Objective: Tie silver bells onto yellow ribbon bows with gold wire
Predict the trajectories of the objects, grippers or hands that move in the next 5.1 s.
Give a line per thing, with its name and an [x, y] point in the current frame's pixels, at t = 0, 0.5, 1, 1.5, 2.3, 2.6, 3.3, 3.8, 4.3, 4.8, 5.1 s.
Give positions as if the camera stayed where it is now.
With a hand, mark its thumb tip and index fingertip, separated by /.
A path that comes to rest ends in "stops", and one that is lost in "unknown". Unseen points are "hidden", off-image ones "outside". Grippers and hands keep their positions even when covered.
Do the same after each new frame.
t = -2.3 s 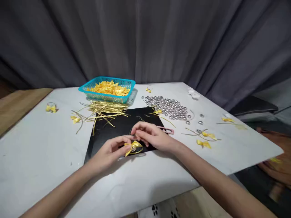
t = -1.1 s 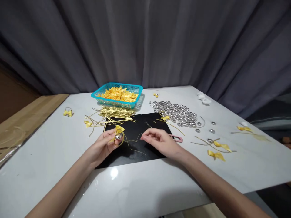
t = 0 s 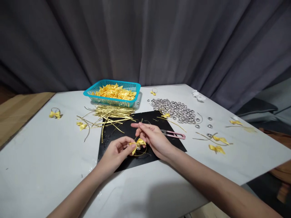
yellow ribbon bow with silver bell: [138, 145] [137, 146] [133, 144] [117, 130] [116, 131] [118, 131] [123, 130] [122, 134] [128, 136] stops
gold wire loop: [140, 151] [140, 152] [133, 156] [120, 130] [118, 134] [120, 133] [126, 134] [126, 137] [128, 144] stops
needle with thin gold thread: [138, 133] [140, 132] [144, 126] [128, 137] [127, 139] [127, 139] [144, 123] [151, 115] [133, 138] stops
left hand: [141, 146]/[137, 148] [140, 145]/[135, 148] [133, 146]/[130, 152] [114, 137]/[116, 132] [114, 137]/[115, 134] [115, 136]/[117, 134] [121, 134]/[123, 133] [124, 134]/[121, 137] [130, 138]/[126, 140] [132, 140]/[129, 143] [131, 140]/[128, 142]
right hand: [137, 122]/[130, 126] [143, 117]/[136, 119] [156, 107]/[153, 109] [133, 139]/[132, 137] [132, 144]/[133, 141] [133, 143]/[130, 143] [162, 103]/[165, 107] [173, 97]/[174, 99] [133, 137]/[132, 138] [133, 142]/[133, 143] [133, 141]/[134, 143]

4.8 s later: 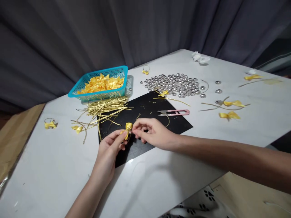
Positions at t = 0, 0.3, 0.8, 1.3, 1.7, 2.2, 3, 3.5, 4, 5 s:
yellow ribbon bow with silver bell: [129, 128] [128, 128] [128, 130] [127, 130] [126, 133] [127, 134] [126, 135] [125, 134] [125, 133] [126, 137]
gold wire loop: [128, 137] [127, 136] [128, 138] [126, 138] [126, 142] [127, 142] [125, 144] [124, 143] [125, 142] [127, 149]
needle with thin gold thread: [133, 130] [133, 129] [133, 130] [132, 131] [131, 135] [131, 135] [130, 135] [130, 135] [130, 134] [132, 137]
left hand: [130, 131]/[129, 134] [129, 131]/[128, 134] [131, 135]/[128, 138] [130, 133]/[126, 139] [125, 138]/[126, 137] [127, 137]/[127, 139] [125, 140]/[126, 137] [124, 139]/[126, 138] [124, 135]/[122, 142] [125, 140]/[122, 145]
right hand: [133, 132]/[134, 134] [133, 131]/[134, 134] [134, 132]/[134, 135] [133, 131]/[132, 134] [133, 134]/[132, 138] [133, 134]/[131, 139] [133, 134]/[131, 140] [134, 133]/[131, 139] [134, 133]/[131, 137] [138, 135]/[135, 144]

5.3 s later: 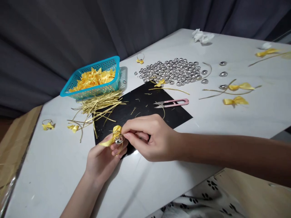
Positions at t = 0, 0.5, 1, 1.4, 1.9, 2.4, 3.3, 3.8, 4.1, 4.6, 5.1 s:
yellow ribbon bow with silver bell: [116, 134] [116, 136] [115, 138] [116, 139] [116, 139] [116, 139] [116, 139] [116, 140] [116, 141] [117, 145] [116, 142]
gold wire loop: [119, 146] [119, 147] [117, 149] [118, 150] [118, 150] [118, 150] [116, 152] [116, 153] [115, 154] [114, 155] [112, 154]
left hand: [115, 138]/[114, 144] [115, 137]/[114, 143] [114, 140]/[112, 147] [115, 140]/[112, 148] [114, 139]/[111, 148] [116, 140]/[112, 146] [118, 140]/[112, 148] [117, 141]/[111, 153] [118, 140]/[112, 151] [117, 142]/[112, 151] [117, 140]/[114, 149]
right hand: [130, 134]/[127, 143] [129, 134]/[127, 143] [127, 135]/[124, 144] [129, 136]/[128, 145] [128, 136]/[126, 145] [127, 136]/[122, 144] [129, 137]/[118, 139] [124, 137]/[118, 141] [125, 139]/[117, 139] [124, 141]/[112, 140] [126, 140]/[111, 138]

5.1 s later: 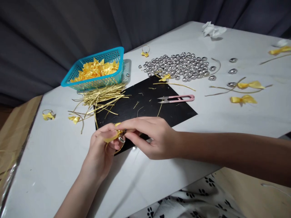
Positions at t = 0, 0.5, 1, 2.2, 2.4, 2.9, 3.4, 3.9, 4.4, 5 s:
yellow ribbon bow with silver bell: [119, 134] [120, 134] [120, 130] [128, 135] [130, 136] [132, 130] [131, 129] [129, 127] [128, 126] [126, 127]
gold wire loop: [114, 145] [116, 143] [115, 144] [127, 143] [131, 141] [132, 135] [131, 134] [128, 133] [128, 133] [131, 134]
needle with thin gold thread: hidden hidden [123, 130] [123, 125] [125, 125] [139, 108] [148, 97] [166, 78] [148, 130] [138, 125]
left hand: [119, 132]/[116, 140] [118, 132]/[116, 140] [118, 130]/[116, 136] [127, 133]/[124, 138] [133, 136]/[128, 138] [132, 132]/[128, 135] [131, 131]/[127, 134] [129, 129]/[126, 131] stops
right hand: [129, 132]/[114, 129] [129, 131]/[118, 131] [126, 133]/[119, 126] [126, 121]/[125, 125] [127, 119]/[127, 124] [138, 85]/[138, 93] [159, 62]/[152, 64] [203, 29]/[219, 20] [135, 99]/[142, 107] [128, 122]/[132, 124]

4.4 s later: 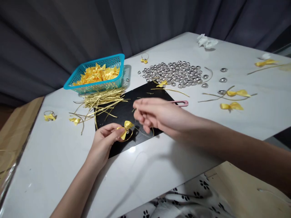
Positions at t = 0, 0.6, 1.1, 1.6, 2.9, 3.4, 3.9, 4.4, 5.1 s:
yellow ribbon bow with silver bell: [126, 128] [125, 129] [128, 128] [128, 123] [164, 71] [142, 95] stops
gold wire loop: [126, 135] [129, 136] [124, 138] [121, 134] [113, 127] [114, 130] [122, 131] [123, 132] [121, 140]
needle with thin gold thread: [145, 133] [136, 128] [144, 132] [142, 133] [135, 103] [132, 118] [141, 106] [140, 106] [141, 109]
left hand: [126, 129]/[123, 132] [127, 130]/[125, 132] [127, 129]/[124, 133] [125, 126]/[124, 125] [111, 122]/[110, 130] [113, 122]/[110, 132] [120, 126]/[118, 137] [122, 126]/[120, 136] [124, 128]/[120, 139]
right hand: [134, 104]/[139, 111] [127, 125]/[130, 126] [128, 118]/[134, 119] [131, 123]/[133, 125] [169, 71]/[172, 70] [146, 94]/[142, 81] [126, 127]/[126, 130] [127, 127]/[127, 129] [127, 136]/[121, 140]

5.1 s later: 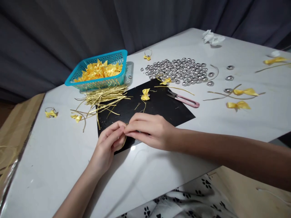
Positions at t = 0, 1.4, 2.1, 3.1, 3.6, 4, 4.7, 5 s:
yellow ribbon bow with silver bell: [145, 94] [117, 116] [135, 129] [135, 131] [136, 129] [133, 123] [144, 127] [142, 112]
gold wire loop: [125, 138] [121, 130] [128, 141] [127, 136] [126, 134] [122, 130] [133, 137] [133, 135]
needle with thin gold thread: [145, 107] [143, 113] [144, 119] [138, 120] [135, 121] [141, 122] [135, 130] [137, 124]
left hand: [127, 126]/[123, 137] [119, 122]/[125, 121] [131, 127]/[136, 129] [126, 126]/[130, 124] [126, 127]/[124, 120] [123, 124]/[125, 122] [132, 131]/[139, 131] [129, 134]/[135, 140]
right hand: [131, 134]/[125, 138] [151, 91]/[151, 93] [137, 111]/[140, 114] [133, 127]/[130, 126] [131, 126]/[122, 119] [135, 114]/[131, 110] [128, 123]/[138, 131] [135, 104]/[139, 111]

